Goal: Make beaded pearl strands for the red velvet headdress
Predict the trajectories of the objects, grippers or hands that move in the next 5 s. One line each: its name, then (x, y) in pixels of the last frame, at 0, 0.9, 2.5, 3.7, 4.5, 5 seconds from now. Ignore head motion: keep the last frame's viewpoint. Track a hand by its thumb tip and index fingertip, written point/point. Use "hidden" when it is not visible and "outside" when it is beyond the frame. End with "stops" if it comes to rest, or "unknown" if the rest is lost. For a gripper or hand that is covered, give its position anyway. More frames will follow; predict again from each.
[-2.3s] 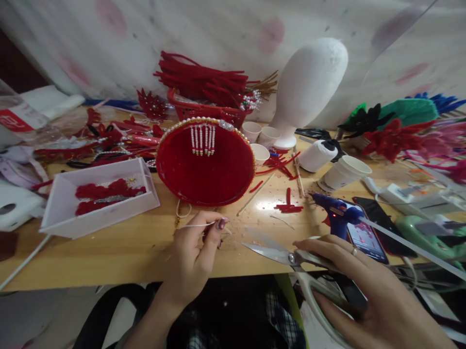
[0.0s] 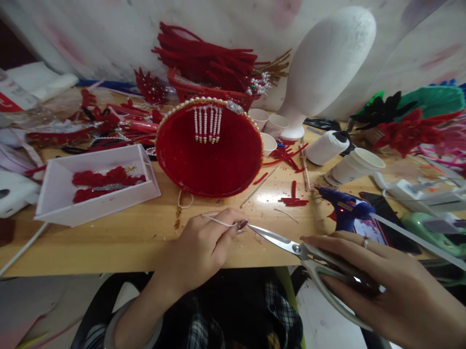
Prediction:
scissors with pale green handles: (299, 250) (303, 215) stops
white thread piece: (218, 221) (218, 217) hidden (165, 207) stops
thin beaded strand: (242, 228) (255, 224) (246, 210) (233, 213) hidden hidden
left hand: (235, 222)/(249, 226) (243, 214)/(247, 221) unknown
right hand: (322, 264)/(301, 242) (270, 226)/(268, 225) (267, 203)/(264, 211) (305, 182)/(298, 181) (254, 130)/(257, 122) (273, 100)/(275, 95)

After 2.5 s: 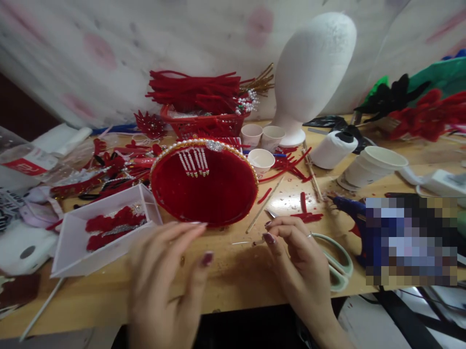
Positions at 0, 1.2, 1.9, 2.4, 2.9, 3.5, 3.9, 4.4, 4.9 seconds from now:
thin beaded strand: (248, 243) (235, 247) hidden hidden (215, 248) (210, 236) (221, 238) (233, 240) (237, 235)
white string length: hidden hidden hidden (263, 138) (305, 105) (227, 307) (227, 317) (242, 247) (243, 236)
right hand: (270, 232)/(267, 243) (304, 209)/(296, 210) (248, 149)/(250, 140) (259, 120)/(261, 114) (314, 71)/(300, 119) (227, 302)/(236, 295) (224, 271)/(240, 294) (241, 223)/(244, 238) (240, 222)/(241, 232)

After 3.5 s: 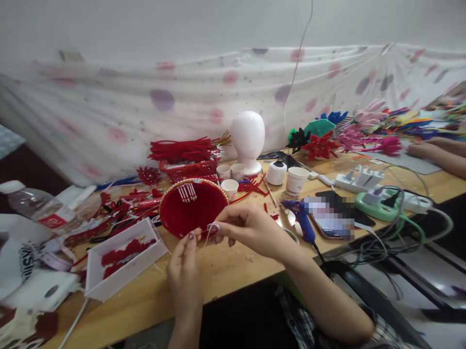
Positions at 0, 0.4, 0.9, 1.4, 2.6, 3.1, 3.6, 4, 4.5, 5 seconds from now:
thin beaded strand: (202, 233) (209, 234) (217, 236) (220, 234) (224, 244) hidden hidden hidden (230, 250) (236, 247)
white string length: (208, 235) (209, 240) (218, 228) (220, 225) (224, 254) (230, 252) (227, 256) (236, 255) (232, 251) (237, 242)
left hand: (195, 233)/(198, 233) (213, 244)/(215, 249) (212, 232)/(219, 239) (215, 229)/(223, 238) (221, 234)/(227, 243) (225, 239)/(233, 243) (225, 255)/(235, 239) (229, 251)/(237, 250) (225, 250)/(232, 243) (229, 247)/(234, 241)
right hand: (207, 228)/(212, 234) (205, 220)/(214, 235) (215, 214)/(220, 226) (216, 216)/(220, 226) (229, 245)/(221, 251) (241, 256)/(239, 264) (233, 255)/(234, 265) (237, 257)/(242, 266) (236, 242)/(233, 249) (240, 233)/(235, 233)

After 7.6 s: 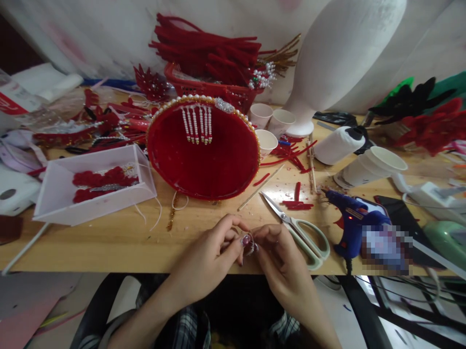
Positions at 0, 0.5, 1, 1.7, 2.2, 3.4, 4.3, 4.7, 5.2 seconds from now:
thin beaded strand: (240, 234) hidden hidden (251, 254) (255, 254) (255, 254) (247, 250) (232, 248) (246, 245)
white string length: (250, 243) (253, 257) (256, 254) (260, 256) (264, 259) (264, 262) (250, 250) (251, 244) (254, 244)
left hand: (244, 238)/(249, 236) (240, 255)/(243, 262) (239, 262)/(244, 270) (238, 263)/(245, 271) (253, 268)/(257, 274) (244, 272)/(250, 281) (237, 245)/(244, 257) (240, 251)/(247, 245) (246, 232)/(248, 247)
right hand: (258, 244)/(255, 241) (265, 246)/(263, 247) (266, 245)/(267, 246) (277, 251)/(276, 250) (278, 253)/(279, 250) (279, 235)/(281, 232) (257, 257)/(263, 273) (259, 252)/(264, 269) (262, 251)/(270, 269)

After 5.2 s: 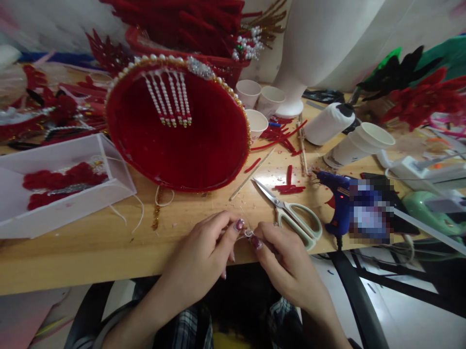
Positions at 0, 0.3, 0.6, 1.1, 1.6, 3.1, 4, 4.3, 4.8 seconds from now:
thin beaded strand: (240, 236) (244, 222) (247, 225) (249, 229) (248, 229) (236, 237) (253, 236) (253, 235) (244, 242)
white string length: (248, 234) (248, 231) (250, 231) (253, 231) (251, 229) (259, 231) (253, 238) (253, 239) (265, 244)
left hand: (239, 223)/(242, 237) (241, 230)/(247, 237) (245, 226)/(247, 233) (250, 225)/(254, 235) (243, 227)/(251, 236) (254, 225)/(251, 237) (259, 229)/(254, 235) (260, 229)/(248, 236) (274, 238)/(255, 249)
right hand: (257, 241)/(266, 258) (257, 241)/(270, 258) (258, 239)/(269, 258) (258, 240)/(256, 233) (258, 236)/(251, 237) (260, 236)/(254, 238) (257, 241)/(251, 248) (258, 241)/(251, 249) (262, 242)/(259, 250)

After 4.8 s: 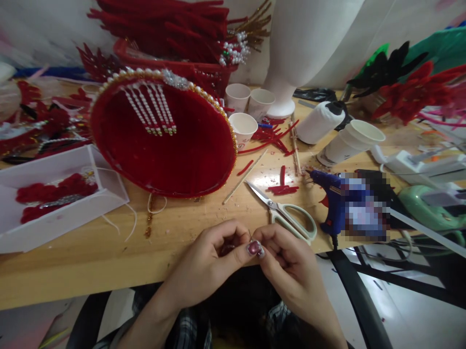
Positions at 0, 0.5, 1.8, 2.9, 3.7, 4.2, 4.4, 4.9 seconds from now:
thin beaded strand: (234, 246) (229, 252) (240, 239) (234, 241) (237, 240) (237, 243) (237, 241) (245, 246)
white string length: (256, 247) (248, 240) (248, 230) (240, 238) (242, 237) (242, 238) (242, 242) (250, 247)
left hand: (263, 241)/(246, 252) (249, 225)/(242, 247) (251, 229)/(242, 241) (238, 215)/(231, 241) (235, 217)/(226, 244) (238, 216)/(226, 244) (241, 218)/(229, 246) (253, 240)/(235, 254)
right hand: (253, 245)/(251, 253) (253, 239)/(247, 250) (250, 230)/(247, 240) (246, 244)/(243, 254) (252, 239)/(244, 249) (245, 244)/(240, 251) (239, 247)/(240, 256) (250, 244)/(253, 263)

